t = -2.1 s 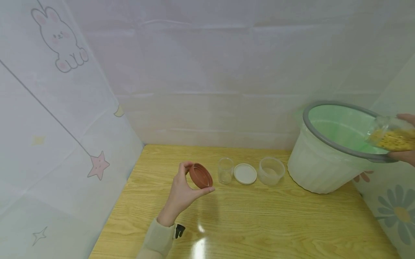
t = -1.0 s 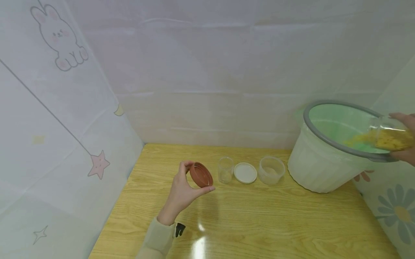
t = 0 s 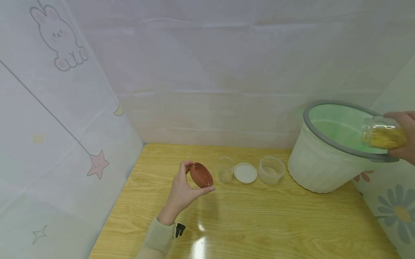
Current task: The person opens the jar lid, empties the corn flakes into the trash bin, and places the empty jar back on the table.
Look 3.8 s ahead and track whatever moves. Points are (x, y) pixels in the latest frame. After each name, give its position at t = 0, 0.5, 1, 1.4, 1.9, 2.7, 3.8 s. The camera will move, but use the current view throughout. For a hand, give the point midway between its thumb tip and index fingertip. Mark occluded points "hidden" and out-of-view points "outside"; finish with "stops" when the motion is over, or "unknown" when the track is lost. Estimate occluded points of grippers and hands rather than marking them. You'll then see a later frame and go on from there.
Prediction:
clear jar: (385, 133) (382, 132) (379, 132) (375, 133) (372, 133) (372, 136) (376, 126)
right hand: (397, 130) (394, 131) (391, 131) (388, 129) (386, 129) (388, 134) (391, 125)

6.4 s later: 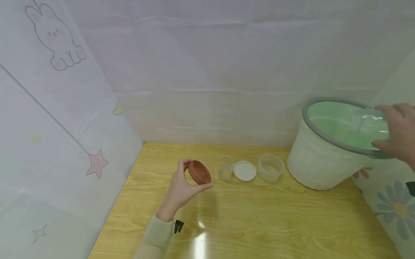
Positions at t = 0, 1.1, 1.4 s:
brown jar lid: (199, 173) (175, 165) (167, 166)
clear jar: (374, 126) (343, 112) (318, 119)
left hand: (205, 173) (182, 164) (175, 165)
right hand: (387, 123) (344, 110) (315, 121)

